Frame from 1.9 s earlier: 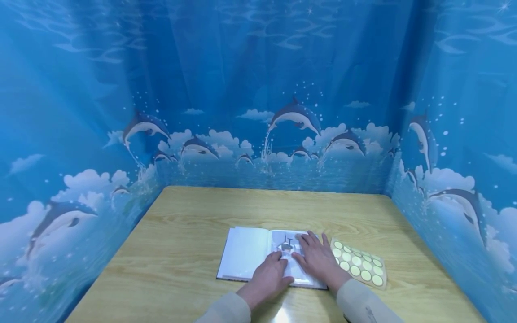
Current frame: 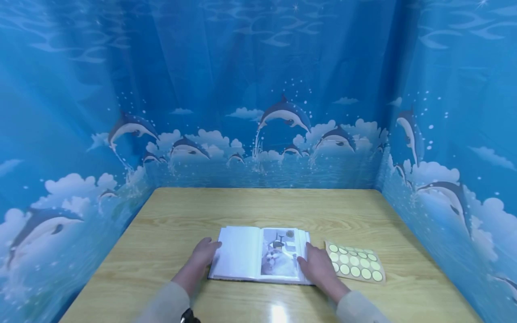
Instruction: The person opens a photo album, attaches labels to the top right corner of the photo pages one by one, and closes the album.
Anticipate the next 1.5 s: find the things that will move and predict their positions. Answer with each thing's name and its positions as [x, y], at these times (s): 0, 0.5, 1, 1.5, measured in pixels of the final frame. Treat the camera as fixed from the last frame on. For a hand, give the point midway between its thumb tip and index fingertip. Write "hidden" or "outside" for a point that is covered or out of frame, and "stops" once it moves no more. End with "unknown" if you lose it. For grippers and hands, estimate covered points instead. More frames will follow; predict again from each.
left hand: [215, 244] [216, 243] [217, 247] [234, 226]

